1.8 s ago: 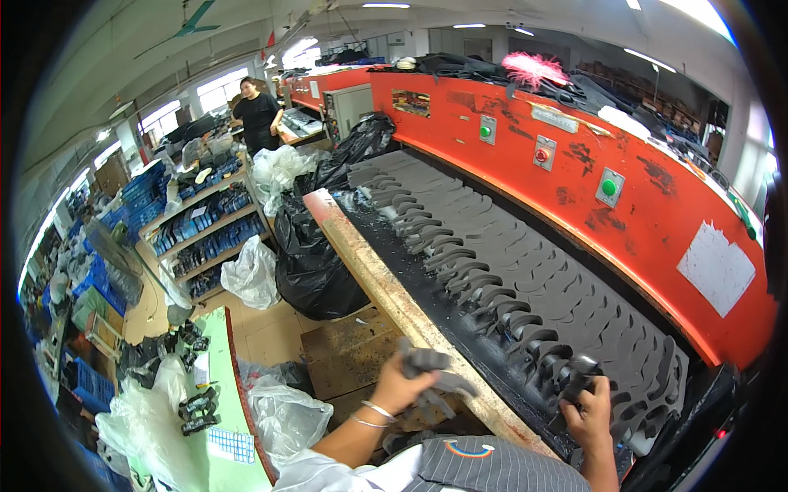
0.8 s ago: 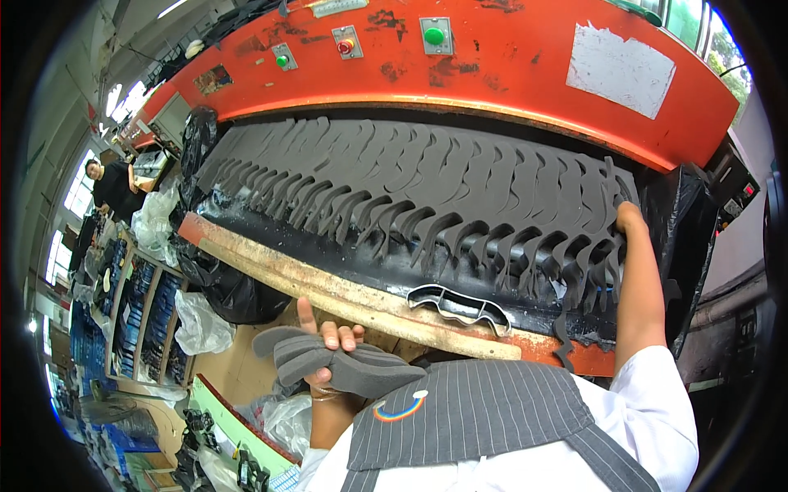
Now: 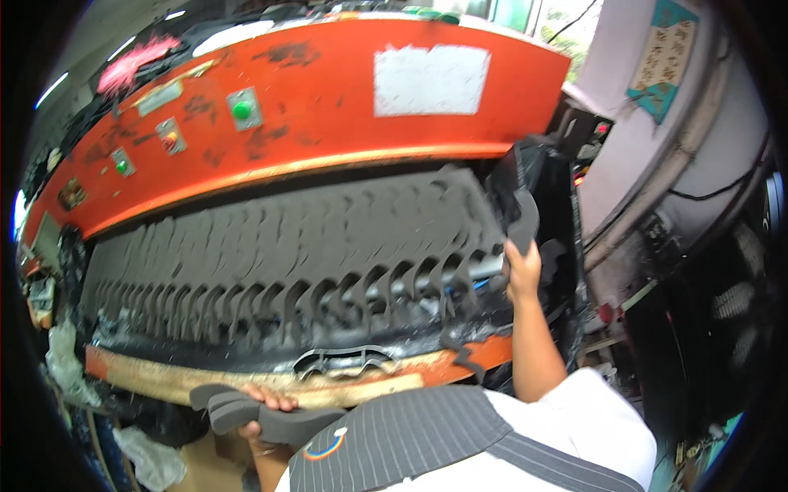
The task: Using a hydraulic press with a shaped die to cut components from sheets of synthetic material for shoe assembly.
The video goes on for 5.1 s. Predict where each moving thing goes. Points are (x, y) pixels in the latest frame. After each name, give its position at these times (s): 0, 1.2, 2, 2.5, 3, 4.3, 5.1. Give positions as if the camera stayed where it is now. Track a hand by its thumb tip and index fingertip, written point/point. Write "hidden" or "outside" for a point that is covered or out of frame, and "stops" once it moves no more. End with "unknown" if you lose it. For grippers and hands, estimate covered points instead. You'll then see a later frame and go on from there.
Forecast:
stack of gray foam cutouts: (267, 417) (288, 296) (363, 222) (361, 227) (357, 225) (526, 239) (557, 281)
bunch of gray foam cutouts: (523, 224) (451, 196) (429, 204) (429, 198) (431, 206) (553, 248) hidden
left hand: (254, 428)/(255, 397) (284, 277)/(277, 256) (374, 213)/(356, 215) (372, 214)/(360, 223) (367, 229)/(342, 212) (542, 236)/(532, 234) (394, 223)/(359, 235)
right hand: (511, 244)/(517, 235) (439, 203)/(464, 197) (416, 200)/(435, 194) (413, 201)/(421, 210) (417, 207)/(423, 211) (540, 277)/(558, 245) (405, 216)/(420, 204)

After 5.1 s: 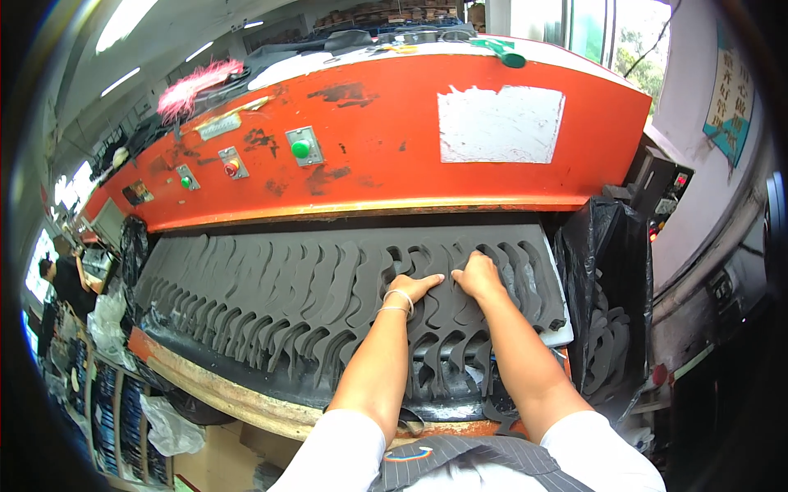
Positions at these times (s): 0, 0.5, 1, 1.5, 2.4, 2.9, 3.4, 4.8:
stack of gray foam cutouts: (441, 277) (465, 301) (420, 396) (248, 409) (303, 276) (300, 272) (265, 275) (610, 386)
bunch of gray foam cutouts: hidden hidden (429, 290) (422, 280) (337, 292) (354, 275) (366, 287) (662, 366)
left hand: (442, 280)/(407, 284) (444, 326)/(435, 301) (425, 413)/(439, 406) (259, 426)/(241, 412) (312, 262)/(295, 261) (314, 263)/(307, 261) (287, 283)/(273, 273) (595, 388)/(594, 378)
right hand: (454, 274)/(473, 261) (485, 295)/(492, 270) (412, 275)/(439, 258) (406, 272)/(452, 252) (322, 271)/(335, 261) (338, 256)/(345, 261) (355, 267)/(379, 246) (674, 342)/(682, 341)

